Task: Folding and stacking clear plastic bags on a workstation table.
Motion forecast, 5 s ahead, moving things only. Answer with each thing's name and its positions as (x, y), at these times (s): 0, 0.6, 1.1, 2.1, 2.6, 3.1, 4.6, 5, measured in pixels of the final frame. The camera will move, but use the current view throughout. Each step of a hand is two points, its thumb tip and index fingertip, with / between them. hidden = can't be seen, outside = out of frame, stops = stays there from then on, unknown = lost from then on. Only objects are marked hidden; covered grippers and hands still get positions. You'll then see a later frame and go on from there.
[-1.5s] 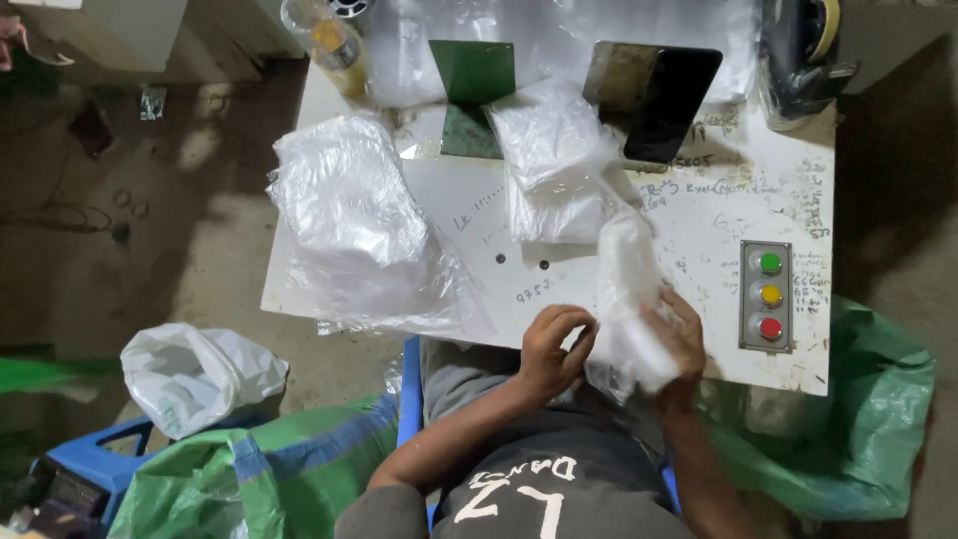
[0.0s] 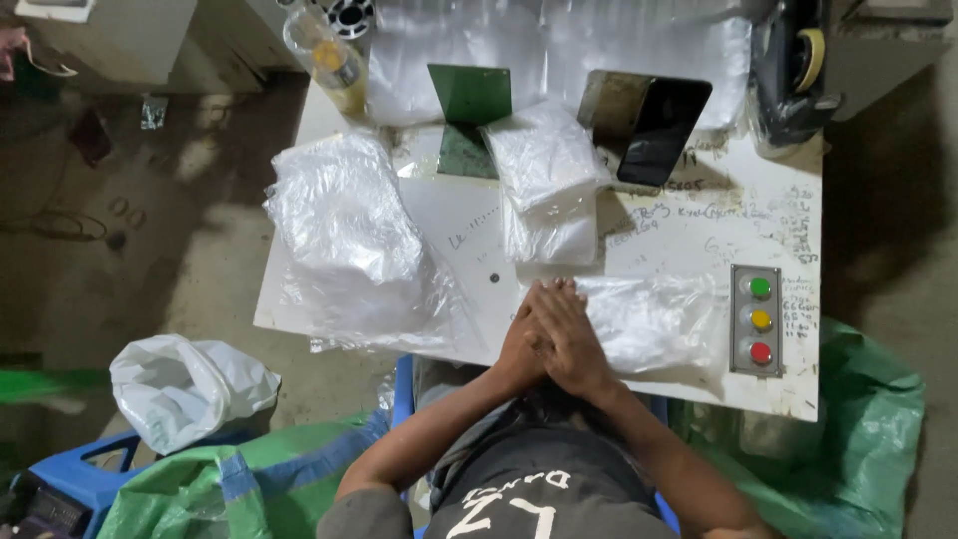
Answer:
folded packet of clear plastic bags: (629, 322) (630, 333) (605, 391) (603, 395) (550, 333) (507, 311) (920, 425) hidden
left hand: (541, 336)/(547, 297) (579, 380)/(578, 364) (627, 333)/(629, 327) (614, 357)/(603, 333) (541, 360)/(536, 343) (500, 336)/(493, 326) (537, 281)/(534, 259) (395, 166)/(407, 182)
right hand: (538, 335)/(548, 298) (604, 370)/(611, 334) (639, 335)/(630, 326) (627, 358)/(636, 369) (848, 143)/(843, 144) (837, 83)/(830, 107) (870, 437)/(949, 457) (753, 306)/(758, 291)

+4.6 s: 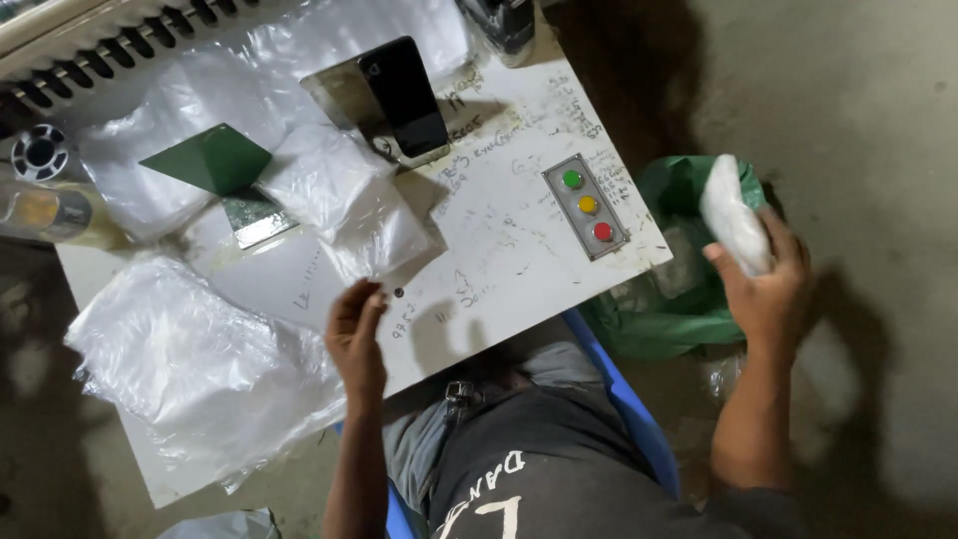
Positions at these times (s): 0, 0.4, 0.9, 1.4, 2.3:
flat stack of clear plastic bags: (177, 132) (177, 132) (177, 132) (87, 149) (442, 337)
flat stack of clear plastic bags: (367, 33) (367, 33) (367, 33) (464, 0) (530, 165)
left hand: (379, 298)/(365, 279) (185, 273)/(211, 278) (94, 204)/(194, 212) (161, 159)/(164, 172) (391, 297)/(404, 295)
right hand: (710, 249)/(766, 228) (566, 203)/(566, 187) (421, 23)/(460, 4) (440, 20)/outside (476, 257)/(462, 278)

